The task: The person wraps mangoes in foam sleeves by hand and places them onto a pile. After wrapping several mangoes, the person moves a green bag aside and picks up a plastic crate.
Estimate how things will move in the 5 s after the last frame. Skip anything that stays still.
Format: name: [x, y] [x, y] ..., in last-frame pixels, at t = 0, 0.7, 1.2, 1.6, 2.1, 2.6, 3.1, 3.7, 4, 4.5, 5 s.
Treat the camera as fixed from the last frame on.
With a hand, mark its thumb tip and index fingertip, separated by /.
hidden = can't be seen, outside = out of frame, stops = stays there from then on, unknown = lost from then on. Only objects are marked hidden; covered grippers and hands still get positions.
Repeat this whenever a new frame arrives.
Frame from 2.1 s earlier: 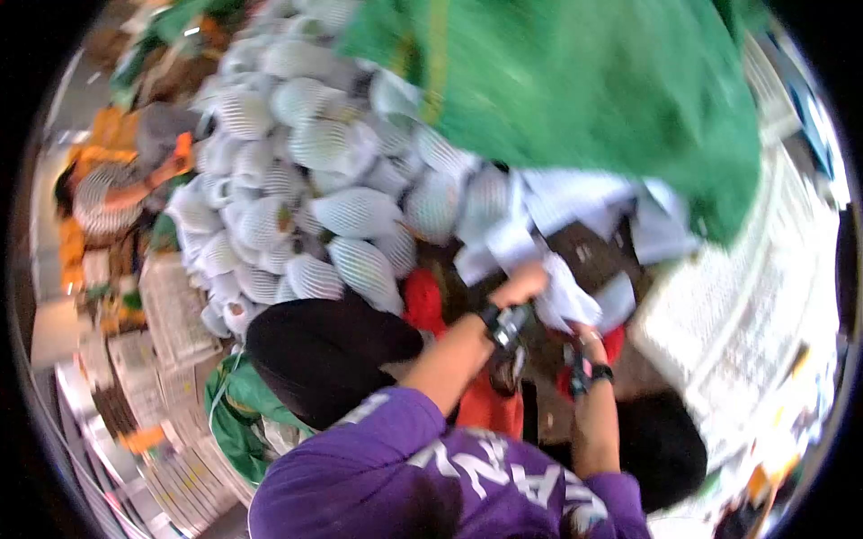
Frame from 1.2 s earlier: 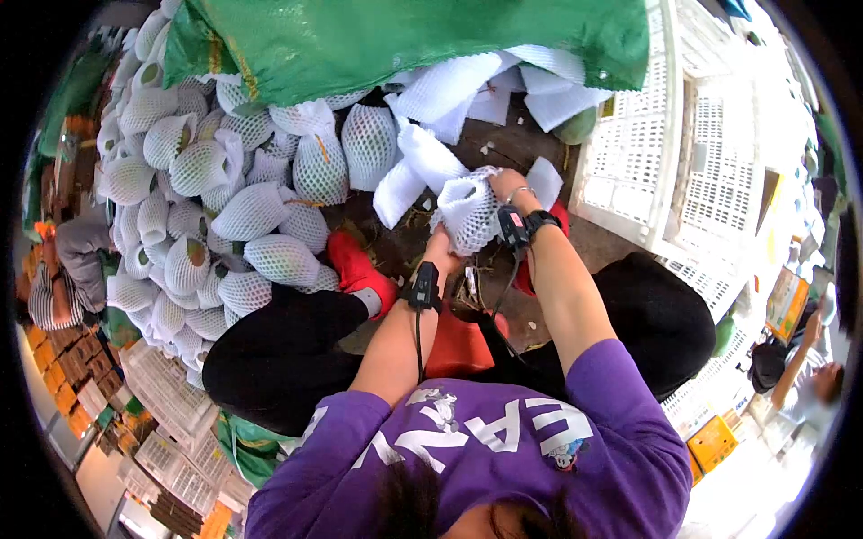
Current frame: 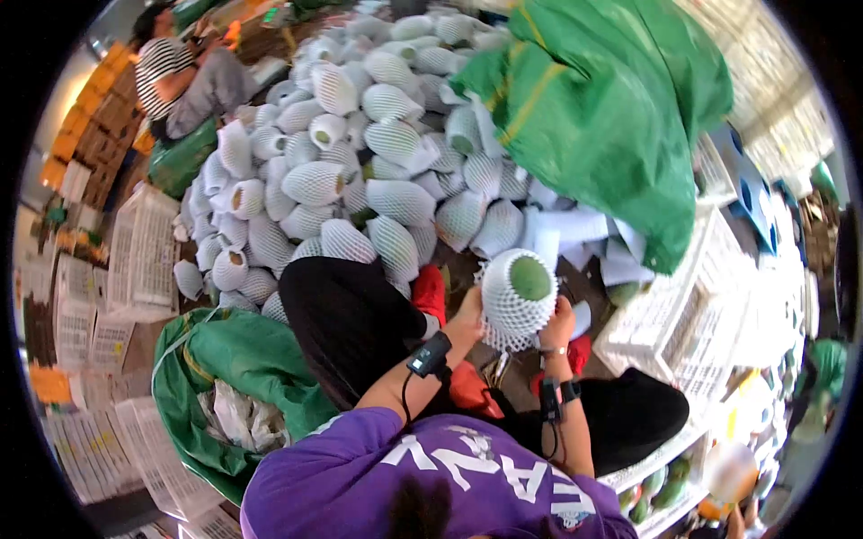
large green woven bag: [607, 115] [607, 115] [607, 115] [607, 115] [640, 138] [617, 113] [588, 101] [553, 88] hidden hidden hidden
white foam net sleeve: [515, 302] [369, 42] hidden hidden hidden hidden hidden hidden hidden hidden hidden
green mango: [522, 290] [373, 42] hidden hidden hidden hidden hidden hidden hidden hidden hidden
white foam net sleeve: [578, 319] [560, 330] [527, 346] [544, 277] [589, 154] hidden hidden hidden hidden hidden hidden
left hand: [489, 278]/[509, 278] [359, 47]/[370, 43] [546, 307]/[544, 272] [549, 257]/[557, 263] [612, 190]/[605, 164] unknown
right hand: [548, 293]/[547, 299] [572, 322]/[599, 308] [549, 315]/[547, 307] [554, 271]/[555, 266] [643, 226]/[650, 230] [621, 160]/[619, 156] [611, 227]/[614, 225] [579, 124]/[582, 115] [607, 153]/[603, 150] [601, 151]/[605, 154] [608, 192]/[620, 185]

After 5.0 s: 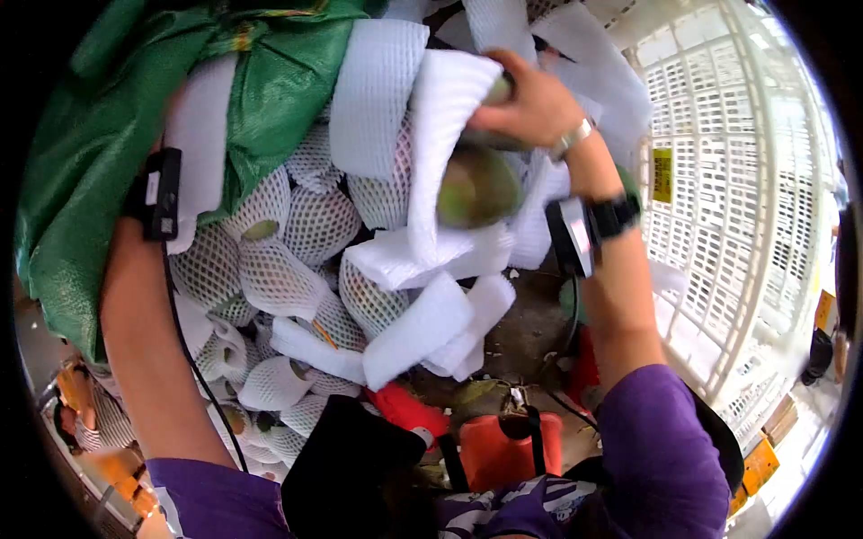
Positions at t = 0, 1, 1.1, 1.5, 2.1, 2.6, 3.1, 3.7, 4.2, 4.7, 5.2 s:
white foam net sleeve: hidden [418, 459] [450, 482] [486, 518] [473, 441] [478, 374] [439, 496] [426, 452] [152, 428] [132, 446] hidden
green mango: [476, 186] [476, 186] [476, 186] [476, 186] [476, 186] [486, 394] [433, 479] [427, 448] [154, 432] [134, 447] hidden
white foam net sleeve: hidden hidden hidden hidden hidden hidden hidden hidden hidden [405, 410] [462, 505]
green mango: [496, 101] [543, 319] stops
right hand: [474, 114]/[489, 56] [553, 391]/[566, 370] [501, 449]/[508, 414] [463, 522]/[451, 497] [493, 448]/[496, 429] [489, 366]/[479, 347] [460, 514]/[445, 498] [435, 418]/[443, 400] [397, 416]/[370, 388] [437, 413]/[400, 393] [469, 479]/[465, 447]

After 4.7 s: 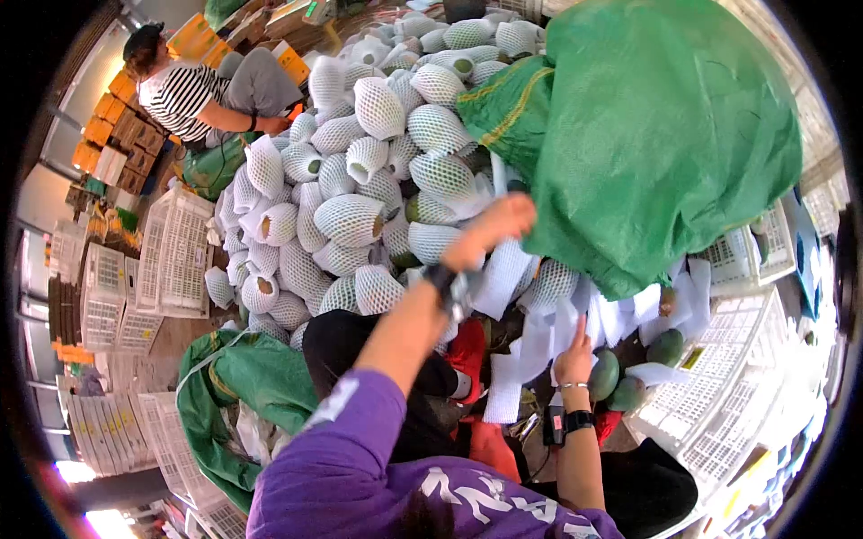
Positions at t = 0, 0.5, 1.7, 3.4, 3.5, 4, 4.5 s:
white foam net sleeve: [566, 330] [527, 417] [584, 352] [556, 377] [546, 343] [419, 91] [407, 93]
green mango: [603, 373] [603, 373] [596, 376] [554, 382] [542, 347] [414, 94] [407, 93]
white foam net sleeve: [658, 375] [658, 375] [658, 375] [658, 375] [658, 375] [647, 374] [618, 369]
left hand: [531, 226]/[533, 216] [542, 404]/[558, 377] [591, 375]/[596, 379] [538, 367]/[558, 367] [513, 336]/[531, 327] [395, 117]/[377, 107] [526, 310]/[531, 284]
right hand: [568, 351]/[585, 315] [563, 398]/[571, 379] [614, 353]/[615, 350] [583, 383]/[579, 380] [583, 385]/[585, 380] [660, 366]/[683, 366] [638, 372]/[652, 348]

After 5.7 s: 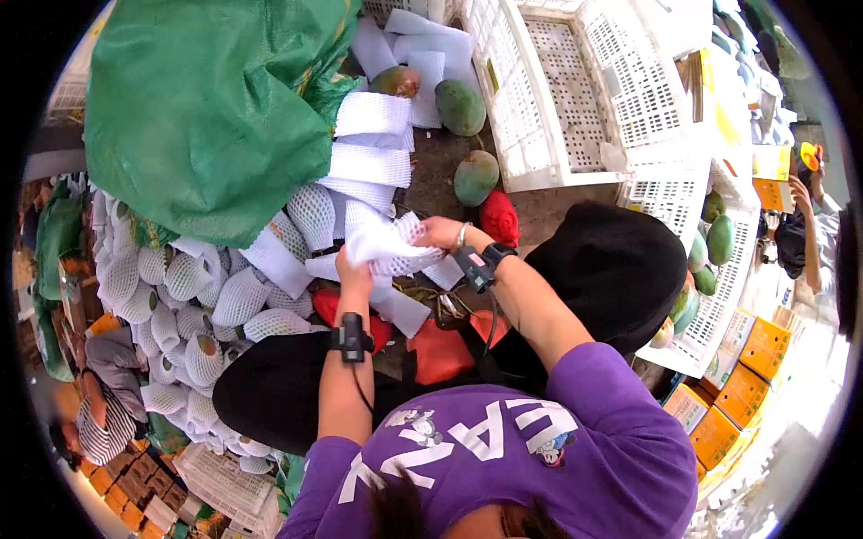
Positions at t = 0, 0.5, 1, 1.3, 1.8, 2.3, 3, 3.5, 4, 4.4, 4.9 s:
white foam net sleeve: [387, 243] [441, 197] [344, 264] [336, 294] [324, 295] [187, 359] hidden hidden hidden hidden hidden
green mango: [476, 178] [461, 203] [361, 263] [345, 295] [329, 295] [189, 361] hidden hidden hidden hidden hidden
white foam net sleeve: [445, 272] [445, 272] [445, 272] [445, 272] [445, 272] [414, 263] [423, 277] [374, 336] [404, 233] [419, 69] [351, 105]
red-green mango: [395, 84] [395, 84] [395, 84] [395, 84] [395, 84] [395, 84] [395, 84] [395, 84] [395, 84] [386, 87] [370, 93]
left hand: [373, 248]/[366, 237] [442, 201]/[456, 200] [317, 269]/[339, 245] [309, 327]/[312, 305] [293, 328]/[295, 311] [186, 384]/[181, 367] [326, 348]/[316, 328] [353, 308]/[330, 280] [373, 253]/[379, 249] [393, 71]/[383, 67] [345, 101]/[351, 101]
right hand: [416, 231]/[412, 231] [459, 170]/[458, 163] [360, 241]/[358, 238] [352, 278]/[357, 279] [338, 282]/[343, 274] [398, 253]/[401, 236] [410, 259]/[411, 250] [368, 302]/[352, 271] [409, 192]/[406, 199] [449, 65]/[454, 65] [391, 79]/[387, 72]

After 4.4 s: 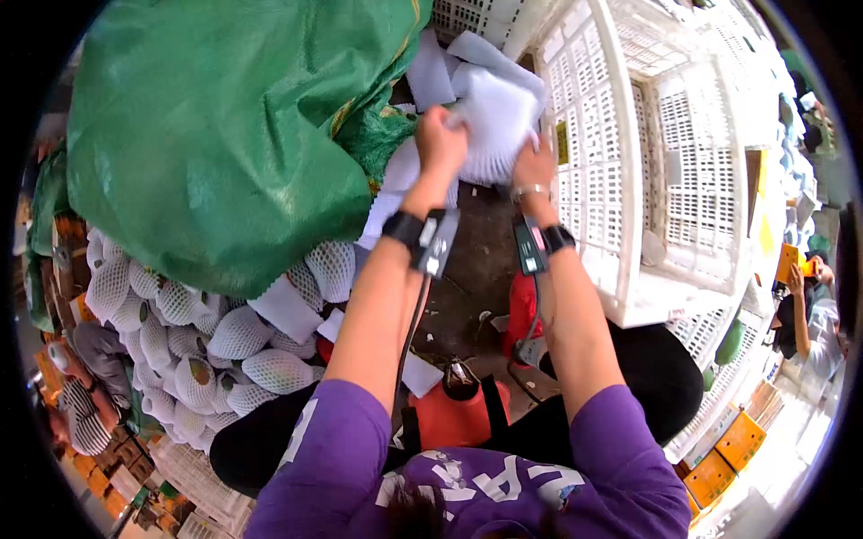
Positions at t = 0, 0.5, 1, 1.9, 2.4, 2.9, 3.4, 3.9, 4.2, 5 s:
white foam net sleeve: [492, 128] [403, 158] [345, 441] [143, 415] hidden hidden hidden hidden hidden hidden
red-green mango: [443, 137] [429, 150] [365, 402] [147, 401] hidden hidden hidden hidden hidden hidden
white foam net sleeve: hidden hidden hidden hidden hidden [394, 346] [412, 419] [444, 256] [483, 185] [370, 397]
dark green mango: [519, 170] [519, 170] [519, 170] [519, 170] [519, 170] [519, 170] [519, 170] [519, 170] [509, 177] [387, 405]
left hand: [460, 123]/[448, 113] [393, 145]/[398, 141] [321, 378]/[342, 351] [155, 392]/[157, 401] [232, 320]/[234, 313] [371, 352]/[324, 311] [409, 394]/[405, 377] [435, 274]/[441, 267] [496, 194]/[512, 190] [327, 381]/[341, 358]
right hand: [528, 132]/[531, 129] [465, 146]/[461, 134] [371, 369]/[362, 377] [400, 311]/[398, 304] [393, 215]/[394, 192] [404, 321]/[388, 260] [416, 411]/[415, 393] [491, 209]/[492, 202] [503, 136]/[505, 134] [412, 414]/[399, 400]

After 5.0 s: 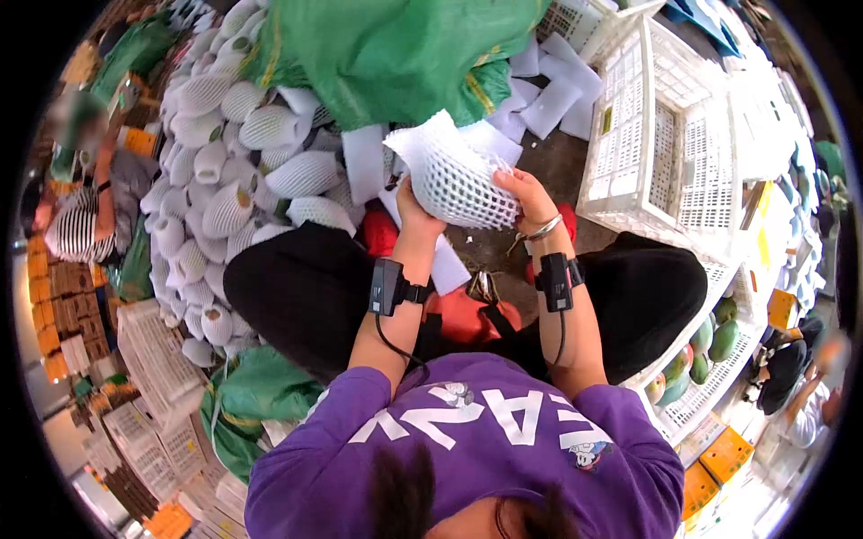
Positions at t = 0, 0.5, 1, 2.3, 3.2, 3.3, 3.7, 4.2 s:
large green woven bag: [398, 54] [398, 54] [398, 54] [398, 54] [398, 54] [398, 54] outside outside
white foam net sleeve: [454, 175] [462, 213] [453, 200] [163, 84] hidden hidden hidden hidden
dark green mango: [465, 186] [463, 221] [455, 203] [163, 88] hidden hidden hidden hidden
left hand: [415, 167]/[438, 149] [415, 211]/[439, 191] [396, 207]/[408, 192] [160, 108]/[167, 102] [409, 124]/[388, 61] [416, 110]/[384, 48] [472, 40]/[455, 47] [428, 32]/[423, 27]
right hand: [498, 169]/[485, 168] [505, 185]/[496, 185] [460, 215]/[468, 184] [542, 163]/[539, 137] [521, 156]/[515, 125] [521, 135]/[515, 105] [521, 79]/[516, 66] [518, 84]/[523, 66]

